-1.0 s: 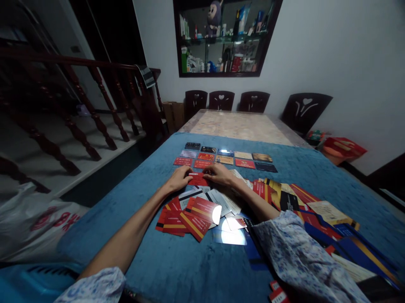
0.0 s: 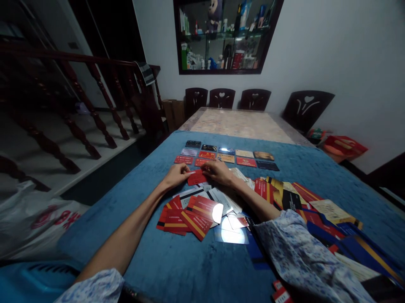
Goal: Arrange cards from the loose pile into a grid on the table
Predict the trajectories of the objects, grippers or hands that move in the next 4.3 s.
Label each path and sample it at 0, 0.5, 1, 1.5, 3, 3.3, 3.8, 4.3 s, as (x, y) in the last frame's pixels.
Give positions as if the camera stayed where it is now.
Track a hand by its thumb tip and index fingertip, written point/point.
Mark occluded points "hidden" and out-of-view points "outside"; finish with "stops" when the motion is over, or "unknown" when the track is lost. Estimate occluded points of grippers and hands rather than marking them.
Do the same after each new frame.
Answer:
left hand: (190, 175)/(188, 175) (189, 173)/(188, 172) (188, 179)/(190, 179) (194, 188)/(200, 179) (186, 168)/(186, 167) (185, 172)/(185, 168) (187, 178)/(191, 169) (188, 178)/(191, 166)

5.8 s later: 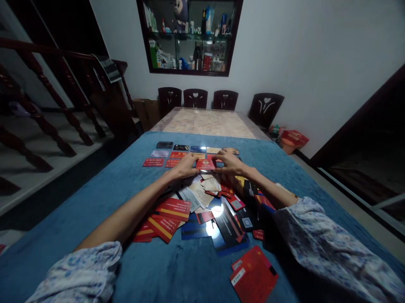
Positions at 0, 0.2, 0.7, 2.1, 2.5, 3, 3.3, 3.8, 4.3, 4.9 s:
red card with gold emblem: (206, 164) (210, 162) (214, 157) stops
black card with gold lettering: (206, 178) (206, 178) (206, 178) (206, 178) (206, 178) (207, 176) (205, 177) (206, 177) (207, 175) (199, 170)
left hand: (197, 171)/(200, 163) (201, 169)/(204, 162) (207, 163)/(209, 158) (207, 161)/(207, 159) (208, 173)/(206, 171) (205, 179)/(203, 182) (197, 180)/(202, 184) (204, 182)/(198, 184) (198, 179)/(196, 183) (189, 170)/(194, 173)
right hand: (214, 170)/(212, 162) (217, 169)/(216, 160) (222, 164)/(221, 159) (223, 162)/(220, 160) (217, 164)/(207, 161) (217, 172)/(201, 171) (217, 174)/(201, 173) (210, 173)/(202, 173) (213, 174)/(203, 173) (205, 169)/(202, 168)

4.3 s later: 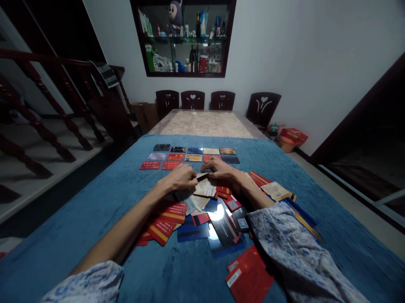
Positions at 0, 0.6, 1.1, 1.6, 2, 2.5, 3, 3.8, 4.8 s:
black card with gold lettering: (203, 177) (195, 171) (194, 170) (196, 168) (196, 168) (195, 169) (191, 164) (180, 152) (178, 149)
left hand: (195, 181)/(193, 185) (185, 172)/(191, 175) (184, 173)/(194, 167) (184, 174)/(192, 165) (185, 174)/(193, 164) (186, 175)/(192, 162) (181, 172)/(188, 161) (172, 158)/(177, 153) (169, 154)/(175, 152)
right hand: (210, 175)/(200, 175) (202, 170)/(199, 169) (204, 171)/(196, 164) (206, 172)/(197, 164) (202, 175)/(197, 163) (200, 176)/(196, 161) (197, 172)/(195, 160) (186, 159)/(186, 152) (184, 154)/(185, 150)

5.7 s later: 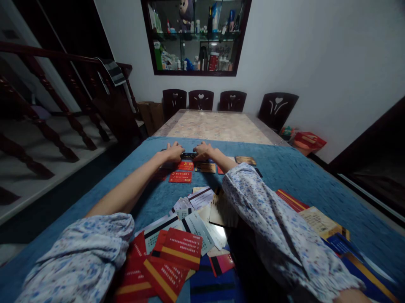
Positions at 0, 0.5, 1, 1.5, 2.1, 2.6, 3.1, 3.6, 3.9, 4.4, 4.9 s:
pale lavender card: (201, 198) (201, 198) (201, 198) (201, 194) (200, 194) (199, 192) (198, 186) (198, 184) (198, 179) (199, 175) (199, 176)
left hand: (177, 161)/(184, 156) (182, 167)/(188, 165) (192, 187)/(196, 188) (199, 203)/(198, 203) (194, 200)/(191, 203) (192, 192)/(189, 200) (187, 185)/(191, 188) (186, 185)/(191, 187) (185, 182)/(191, 184) (184, 185)/(193, 181) (183, 185)/(192, 177)
right hand: (195, 161)/(194, 155) (203, 161)/(199, 162) (208, 177)/(204, 179) (208, 194)/(203, 191) (207, 198)/(200, 191) (204, 190)/(200, 190) (206, 184)/(205, 187) (208, 184)/(208, 188) (208, 179)/(207, 183) (208, 175)/(205, 174) (209, 175)/(204, 174)

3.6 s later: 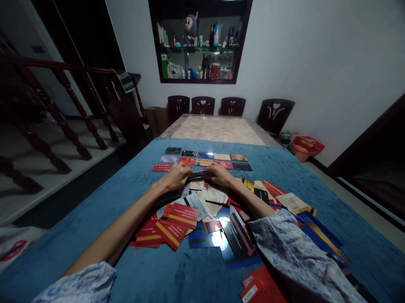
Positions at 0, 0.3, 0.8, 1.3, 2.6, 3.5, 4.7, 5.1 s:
pale lavender card: (198, 174) (198, 170) (199, 167) (199, 167) (197, 175) (197, 174) (181, 166) (172, 161)
left hand: (187, 174)/(192, 177) (187, 172)/(192, 174) (186, 174)/(194, 172) (185, 175)/(193, 169) (190, 174)/(193, 173) (190, 182)/(194, 169) (174, 173)/(181, 165) (164, 167)/(173, 160)
right hand: (206, 175)/(206, 178) (206, 171)/(205, 174) (206, 166)/(203, 166) (207, 166)/(203, 165) (202, 170)/(198, 171) (203, 180)/(198, 168) (191, 173)/(191, 167) (181, 168)/(182, 164)

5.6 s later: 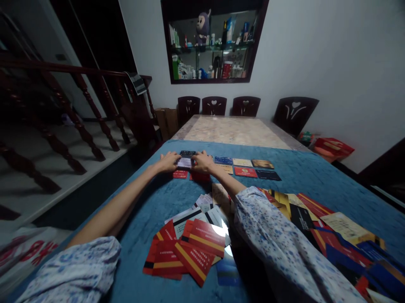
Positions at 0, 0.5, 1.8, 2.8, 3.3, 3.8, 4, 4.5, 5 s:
cream card with black stripe: hidden hidden hidden (237, 197) (241, 198) (242, 200) (243, 199) (243, 193) (236, 187)
left hand: (175, 167)/(182, 160) (175, 167)/(181, 163) (174, 166)/(180, 160) (221, 190)/(223, 192) (244, 205)/(231, 203) (240, 204)/(230, 202) (236, 202)/(228, 206) (226, 195)/(227, 199) (218, 185)/(222, 189)
right hand: (191, 169)/(192, 164) (191, 168)/(190, 166) (198, 166)/(195, 161) (242, 185)/(229, 183) (244, 192)/(229, 188) (242, 195)/(234, 192) (242, 195)/(231, 190) (240, 189)/(231, 189) (235, 183)/(229, 182)

